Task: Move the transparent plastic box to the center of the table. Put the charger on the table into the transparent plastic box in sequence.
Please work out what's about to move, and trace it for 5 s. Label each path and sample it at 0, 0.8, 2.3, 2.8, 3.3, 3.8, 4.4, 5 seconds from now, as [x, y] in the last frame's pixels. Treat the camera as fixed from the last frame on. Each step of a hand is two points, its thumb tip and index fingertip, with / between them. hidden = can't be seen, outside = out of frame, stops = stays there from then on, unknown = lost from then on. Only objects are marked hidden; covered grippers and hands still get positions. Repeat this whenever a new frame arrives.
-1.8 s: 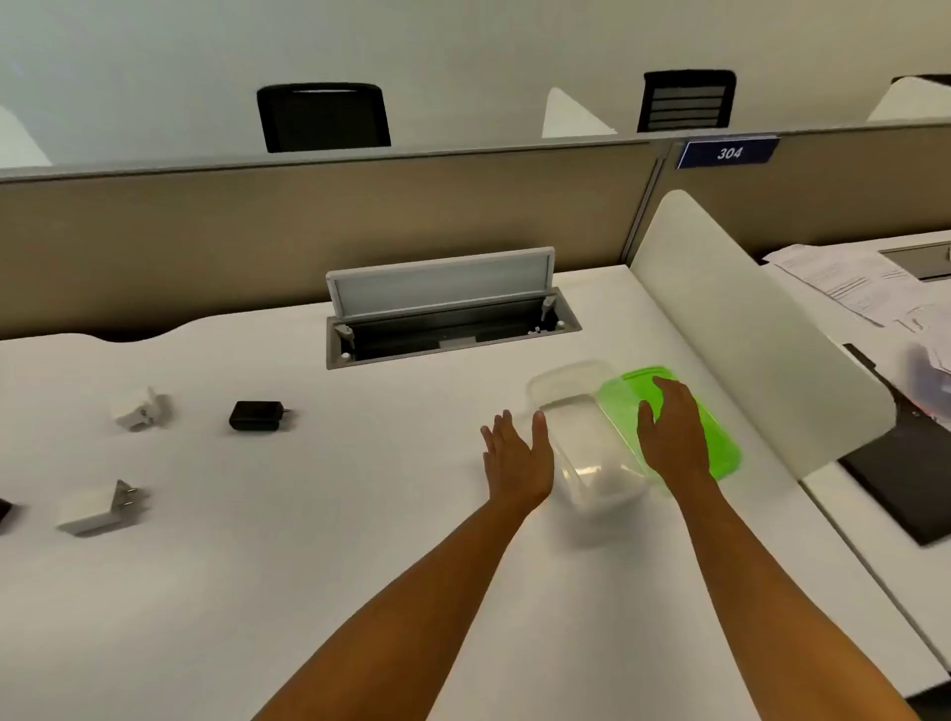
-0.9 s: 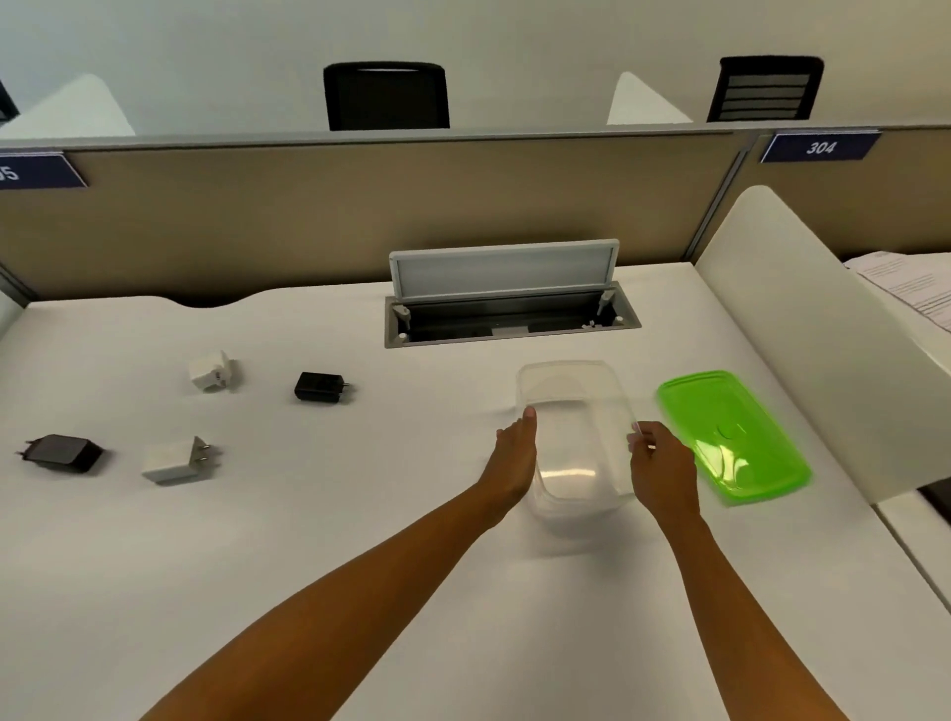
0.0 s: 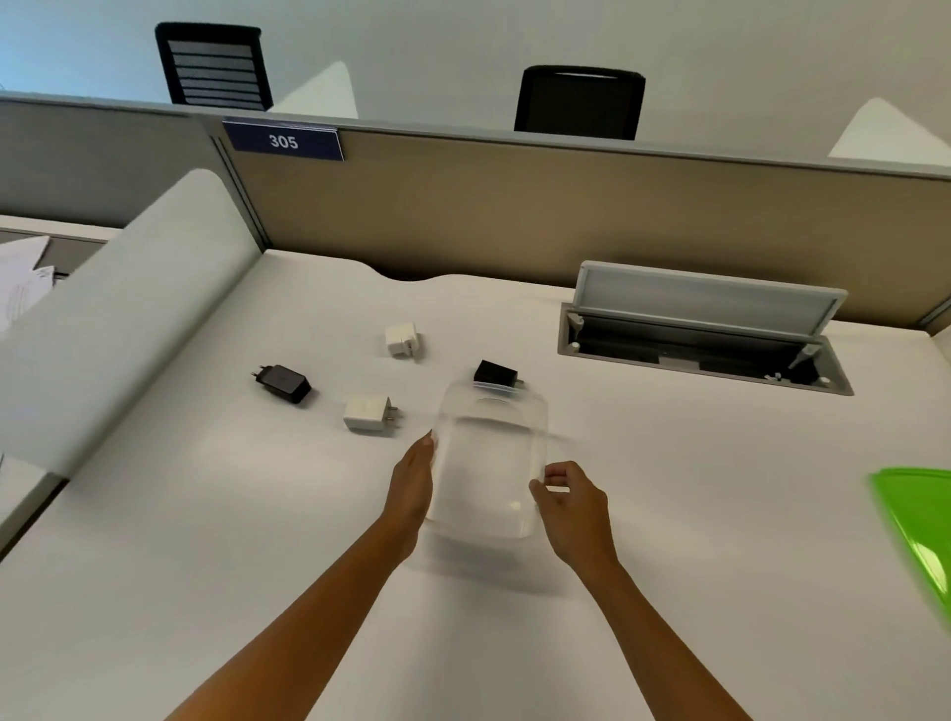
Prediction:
small black charger: [496, 375] [496, 375] [473, 464] [453, 503] stops
large white charger: [369, 413] [369, 413] [369, 413] [369, 413] [369, 413] [364, 414] [410, 383] [450, 466]
left hand: [430, 437]/[436, 433] [381, 491]/[387, 469] [430, 554]/[404, 479] [428, 545]/[411, 481] [420, 541]/[402, 478] [400, 518]/[378, 467] [406, 526]/[386, 469] [410, 528]/[399, 473]
right hand: [535, 481]/[543, 475] [552, 406]/[565, 391] [475, 494]/[483, 471] [442, 506]/[449, 488] [447, 467]/[449, 465] [369, 437]/[373, 397] [407, 413]/[419, 367] [438, 488]/[445, 453]

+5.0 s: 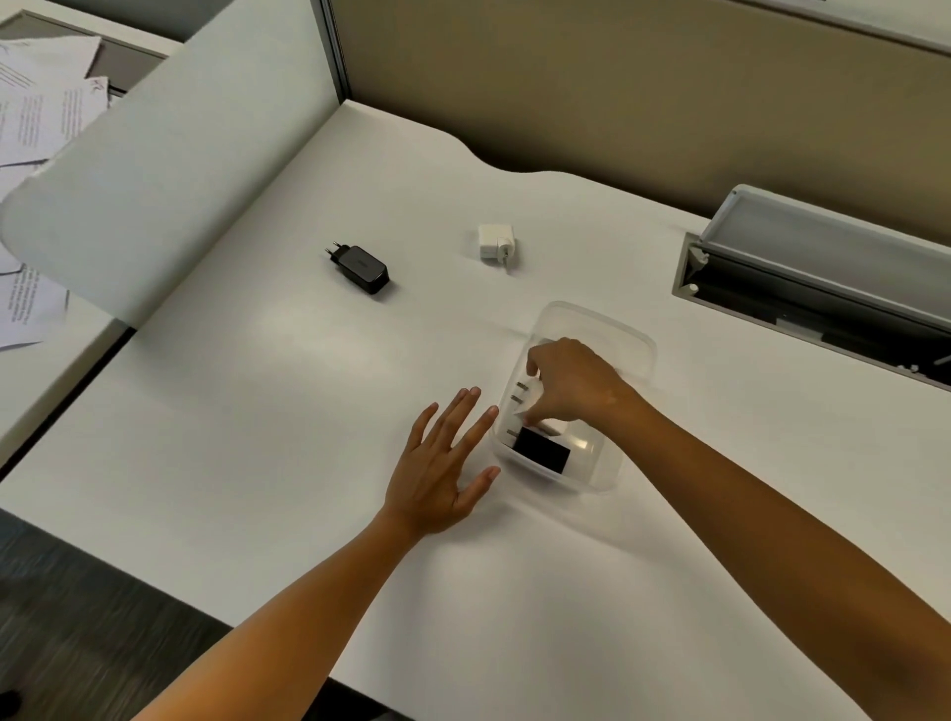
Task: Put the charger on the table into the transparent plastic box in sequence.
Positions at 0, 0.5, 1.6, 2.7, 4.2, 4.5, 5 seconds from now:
large white charger: [541, 401] [547, 414] [556, 415] stops
dark gray round-pin charger: [361, 268] [361, 268] [361, 268] [606, 368] [574, 385] stops
small white charger: [496, 242] [496, 242] [496, 242] [496, 242] [502, 236] [507, 251] [595, 333]
left hand: [494, 460]/[491, 400] [493, 459]/[485, 398] [349, 296]/[371, 233] [585, 373]/[621, 337] [533, 251]/[501, 226] [522, 271]/[506, 233] [591, 350]/[623, 298]
right hand: [527, 423]/[538, 386] [542, 430]/[539, 387] [667, 404]/[672, 392] [667, 402]/[671, 394] [665, 395]/[679, 389] stops

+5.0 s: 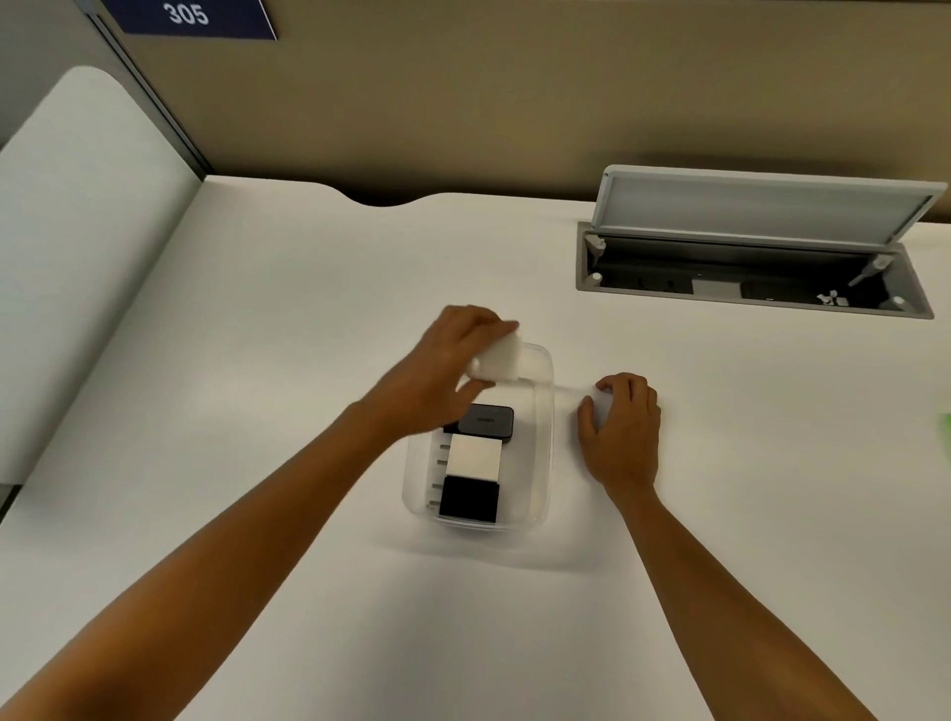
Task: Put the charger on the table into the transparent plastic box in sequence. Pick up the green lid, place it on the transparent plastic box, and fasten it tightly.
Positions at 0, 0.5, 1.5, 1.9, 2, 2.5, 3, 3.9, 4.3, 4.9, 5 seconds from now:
green plastic lid: [947, 433] [947, 433] [947, 433] [947, 433] [947, 433] [947, 433] outside [583, 413] [486, 426] stops
small white charger: [496, 358] [497, 388] [484, 378] [468, 372] [463, 370] [463, 370] [463, 370] [463, 370] hidden hidden hidden
left hand: [487, 384]/[503, 324] [481, 401]/[499, 367] [455, 406]/[474, 387] [524, 414]/[540, 386] [558, 414]/[575, 390] [679, 451]/[694, 438] [673, 464]/[691, 457] [541, 411]/[508, 381] [428, 417]/[398, 390] [408, 415]/[408, 446] [407, 414]/[409, 453]
right hand: [588, 399]/[601, 389] [589, 399]/[601, 388] [590, 399]/[600, 391] [631, 445]/[633, 431] [679, 464]/[683, 450] [918, 504]/outside [883, 513]/[894, 482] [669, 398]/[664, 355] [556, 413]/[564, 372] [547, 412]/[551, 378] [548, 412]/[553, 381]

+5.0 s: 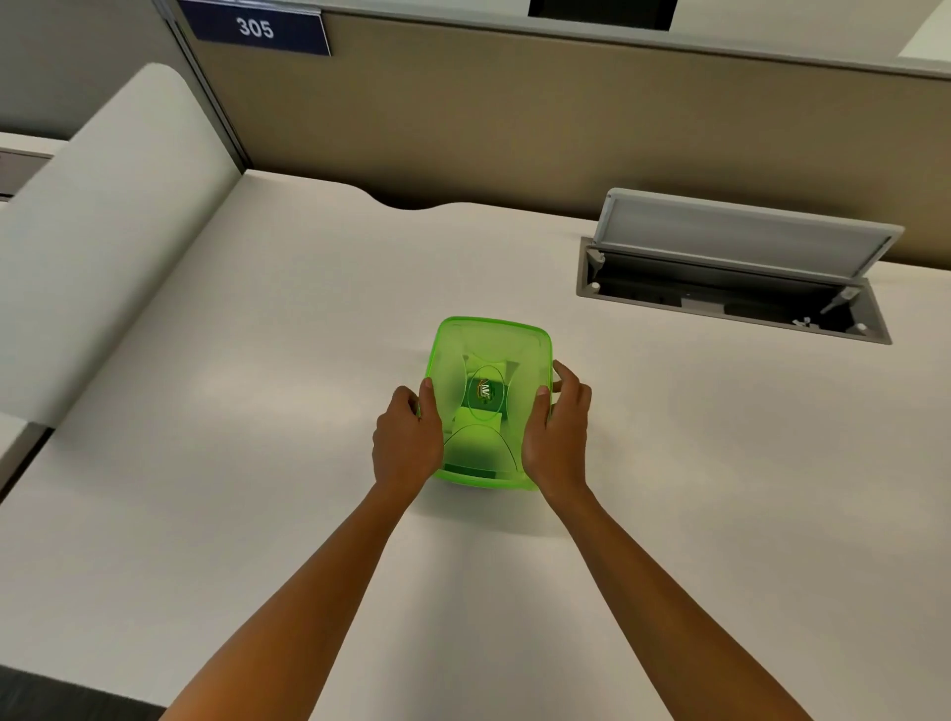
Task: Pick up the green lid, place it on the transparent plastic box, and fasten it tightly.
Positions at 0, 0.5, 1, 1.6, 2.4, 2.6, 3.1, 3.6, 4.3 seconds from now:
transparent plastic box: [486, 409] [484, 403] [483, 400] [482, 402] [515, 397] [531, 402] [538, 406] [541, 405] [544, 401]
green plastic lid: [487, 400] [486, 396] [483, 395] [482, 399] [514, 390] [529, 393] [536, 397] stops
left hand: [421, 383]/[420, 420] [422, 368]/[423, 418] [434, 332]/[425, 374] [445, 306]/[431, 343] [422, 354]/[443, 388] [437, 398]/[446, 444] [465, 345]/[455, 390] [469, 348]/[442, 392] [473, 353]/[475, 358]
right hand: [546, 391]/[552, 365] [550, 378]/[548, 378] [550, 341]/[552, 358] [559, 309]/[547, 337] [611, 349]/[607, 368] [631, 371]/[621, 393] [637, 381]/[612, 414] [635, 380]/[617, 419] [626, 396]/[620, 390]

